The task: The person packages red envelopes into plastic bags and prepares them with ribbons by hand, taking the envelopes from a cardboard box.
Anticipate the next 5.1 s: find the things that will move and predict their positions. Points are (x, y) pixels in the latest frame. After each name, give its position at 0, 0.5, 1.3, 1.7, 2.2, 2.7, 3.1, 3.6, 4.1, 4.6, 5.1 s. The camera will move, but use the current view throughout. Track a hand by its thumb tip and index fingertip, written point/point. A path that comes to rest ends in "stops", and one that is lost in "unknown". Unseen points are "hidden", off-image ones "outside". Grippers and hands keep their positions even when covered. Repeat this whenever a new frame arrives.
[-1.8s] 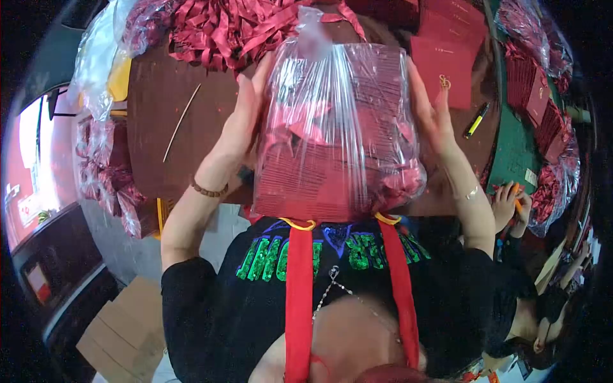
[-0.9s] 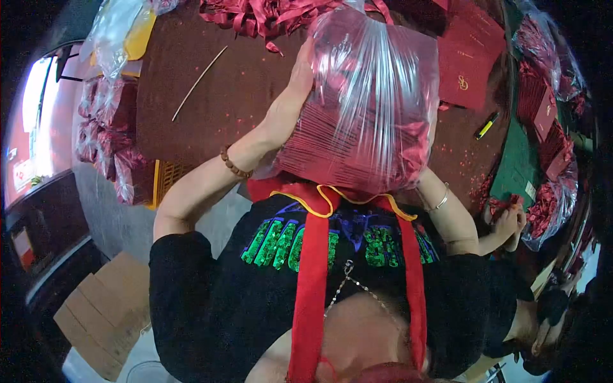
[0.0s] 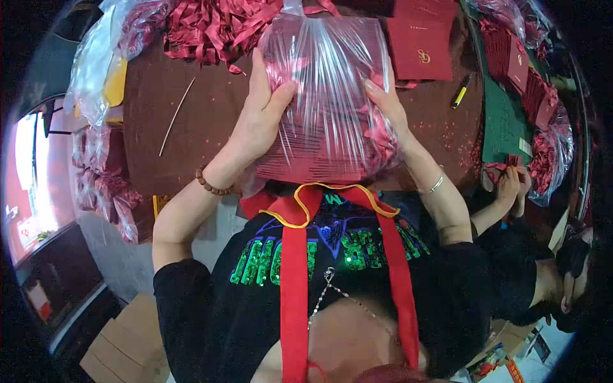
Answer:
clear plastic bag of red envelopes: (326, 100) (325, 100) (319, 104) (311, 106) (312, 110) (304, 109) (310, 100) (307, 101) (314, 92) stops
left hand: (287, 84)/(256, 48) (228, 34)/(249, 30) (184, 61)/(226, 37) (195, 107)/(245, 71) (218, 109)/(254, 73) (207, 101)/(250, 74) (233, 102)/(258, 91) (202, 81)/(225, 58) (260, 71)/(251, 39) (238, 51)/(269, 53) (223, 34)/(243, 26)
right hand: (365, 81)/(378, 53) (418, 38)/(395, 21) (434, 78)/(418, 47) (377, 112)/(386, 74) (378, 113)/(383, 78) (370, 111)/(372, 74) (370, 115)/(372, 76) (408, 102)/(383, 69) (355, 109)/(376, 67) (386, 41)/(383, 24) (393, 27)/(380, 16)

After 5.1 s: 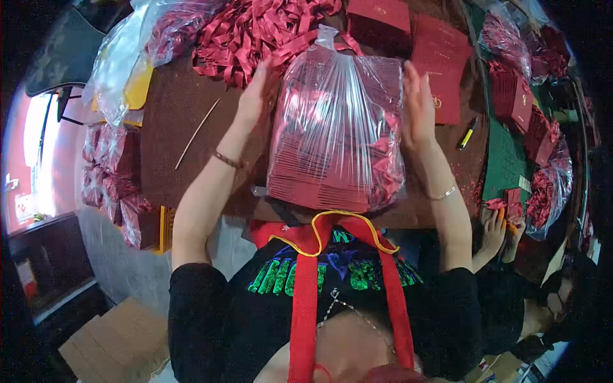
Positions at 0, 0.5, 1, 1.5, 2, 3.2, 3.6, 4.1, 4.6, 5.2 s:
clear plastic bag of red envelopes: (337, 130) (336, 132) (329, 127) (333, 122) (337, 123) (332, 135) (335, 129) (355, 123) (365, 114) (373, 111)
left hand: (259, 62)/(277, 56) (278, 68)/(285, 57) (275, 96)/(286, 88) (275, 102)/(287, 96) (282, 128)/(289, 102) (256, 73)/(275, 72) (291, 74)/(286, 63) (265, 109)/(276, 89) (278, 144)/(285, 122) (277, 109)/(290, 110)
right hand: (415, 76)/(403, 63) (353, 93)/(334, 58) (346, 92)/(334, 66) (391, 57)/(382, 32) (386, 59)/(367, 50) (416, 75)/(391, 62) (384, 58)/(379, 42) (411, 112)/(408, 87) (478, 123)/(467, 108) (406, 46)/(393, 43)

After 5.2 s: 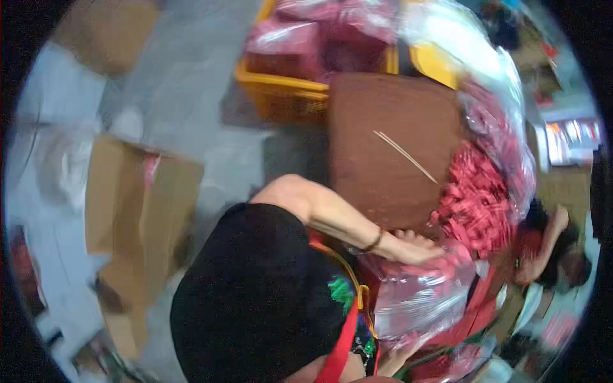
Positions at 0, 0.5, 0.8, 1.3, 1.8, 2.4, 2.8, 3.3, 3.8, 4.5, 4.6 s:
clear plastic bag of red envelopes: (420, 295) (430, 212) (381, 174) (383, 37) (364, 20) (369, 42) (361, 62) (361, 57) stops
open cardboard box: (142, 215) (142, 215) (142, 215) (142, 215) (142, 215) (142, 215) (142, 215) (142, 215) (133, 199) (186, 143) (184, 137)
left hand: (441, 254)/(428, 247) (410, 161)/(402, 158) (332, 137)/(339, 117) outside outside (331, 10)/(342, 22) (349, 21)/(347, 17) (337, 52)/(338, 34) (162, 166)/(138, 158) (234, 107)/(227, 105) (243, 115)/(239, 114)
right hand: (467, 314)/(465, 299) (477, 265)/(474, 246) (446, 214)/(452, 198) (478, 52)/(431, 47) (439, 16)/(405, 2) (416, 31)/(395, 37) (386, 49)/(392, 44) (377, 69)/(381, 57) (359, 87)/(358, 72) (368, 114)/(369, 96) (369, 114)/(370, 97)

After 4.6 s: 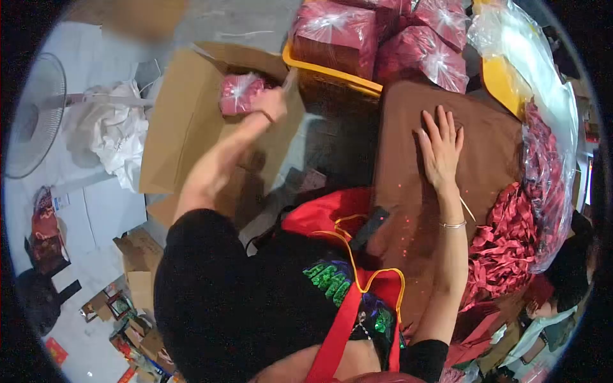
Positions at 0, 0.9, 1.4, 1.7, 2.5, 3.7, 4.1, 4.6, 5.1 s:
open cardboard box: (218, 123) (219, 166) (356, 243) stops
stack of red envelopes with gold logo: hidden hidden (426, 353) (426, 353) (423, 352) (443, 361) (446, 354) (443, 355) (446, 376)
left hand: (284, 104)/(280, 101) (317, 196)/(312, 178) (370, 229)/(386, 221) (399, 316)/(405, 320) (430, 342)/(454, 332) (445, 350)/(468, 347) (445, 344)/(466, 338) (442, 344)/(462, 342) (443, 361)/(465, 359)
right hand: (422, 135)/(427, 114) (319, 171)/(318, 153) (384, 247)/(389, 227) (391, 321)/(398, 313) (417, 353)/(421, 358) (442, 363)/(447, 368) (446, 357)/(450, 353) (441, 359)/(445, 354) (430, 372)/(442, 379)

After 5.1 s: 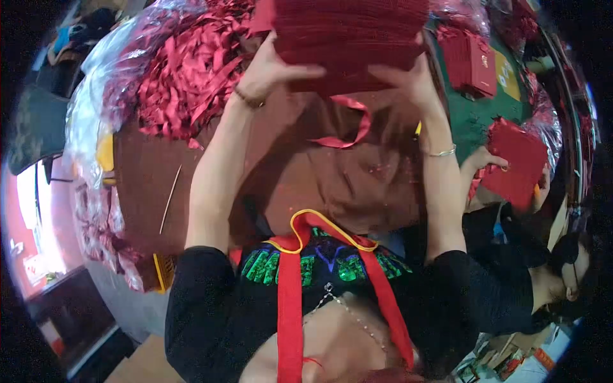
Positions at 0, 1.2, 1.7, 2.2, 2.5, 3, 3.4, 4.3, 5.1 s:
stack of red envelopes with gold logo: (350, 43) (243, 125) (247, 131) (226, 120) (254, 179) (280, 191) (279, 197) (271, 198) (265, 197)
left hand: (315, 77)/(308, 26) (241, 159)/(211, 110) (202, 141)/(206, 110) (221, 142)/(225, 124) (236, 181)/(247, 156) (240, 161)/(244, 141) (263, 191)/(234, 163) (268, 189)/(232, 166) (190, 140)/(191, 135)
right hand: (371, 74)/(385, 33) (259, 145)/(280, 83) (266, 121)/(273, 96) (293, 133)/(299, 105) (297, 119)/(294, 98) (298, 198)/(315, 147) (292, 195)/(323, 154) (271, 179)/(270, 149) (265, 182)/(260, 159)

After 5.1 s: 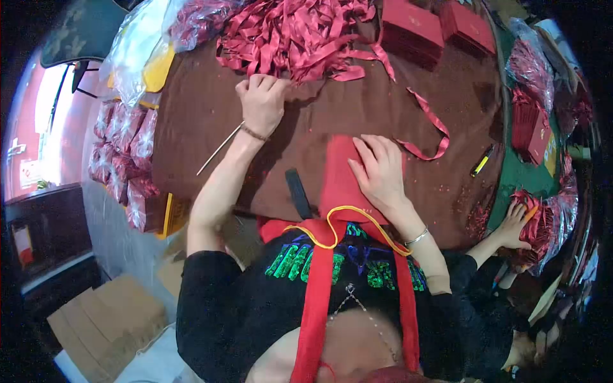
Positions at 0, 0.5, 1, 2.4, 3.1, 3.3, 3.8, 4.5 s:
stack of red envelopes with gold logo: (356, 177) (354, 179) (360, 181) (363, 192) (364, 198) (362, 199) (360, 203) (357, 203)
red satin ribbon: (266, 77) (297, 104) (254, 114) (275, 140) (291, 133) (290, 131) (323, 171) (321, 175)
left hand: (283, 89)/(287, 84) (293, 110)/(290, 95) (310, 110)/(311, 110) (349, 160)/(344, 158) (350, 173)/(350, 165) (348, 159)/(345, 154) (354, 165)/(352, 157) (348, 166)/(341, 164)
right hand: (354, 163)/(361, 139) (341, 174)/(354, 138) (361, 170)/(369, 142) (362, 171)/(357, 154) (363, 175)/(360, 158) (360, 178)/(360, 158) (357, 190)/(367, 169) (355, 187)/(361, 167)

